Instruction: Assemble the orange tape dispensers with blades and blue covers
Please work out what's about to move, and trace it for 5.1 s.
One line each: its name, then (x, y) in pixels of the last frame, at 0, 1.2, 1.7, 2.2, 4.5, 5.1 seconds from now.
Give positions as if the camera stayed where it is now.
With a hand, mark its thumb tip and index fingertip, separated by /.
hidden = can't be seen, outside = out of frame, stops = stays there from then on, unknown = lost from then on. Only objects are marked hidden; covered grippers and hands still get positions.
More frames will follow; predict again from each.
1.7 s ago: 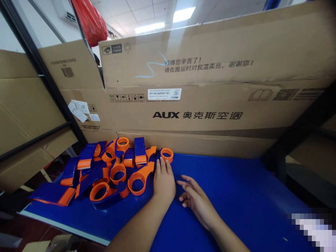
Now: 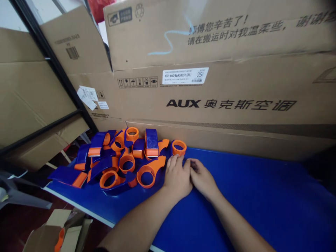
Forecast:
left hand: (189, 173)/(189, 159) (189, 172)/(191, 163) (188, 172)/(190, 165) (188, 173)/(190, 165) (208, 185)/(212, 182) (196, 173)/(200, 174)

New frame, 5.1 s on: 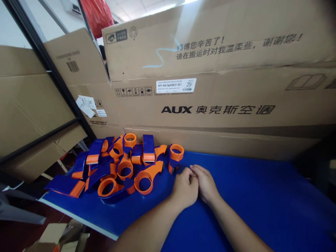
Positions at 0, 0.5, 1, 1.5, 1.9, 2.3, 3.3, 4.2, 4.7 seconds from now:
left hand: (193, 176)/(197, 178) (193, 176)/(196, 178) (192, 175)/(196, 177) (192, 176)/(195, 177) (190, 174)/(192, 172) (185, 170)/(187, 170) (188, 175)/(193, 169) stops
right hand: (190, 165)/(194, 172) (189, 166)/(193, 172) (188, 166)/(192, 172) (188, 166)/(193, 172) (189, 166)/(189, 170) (187, 167)/(183, 165) (189, 172)/(182, 168) stops

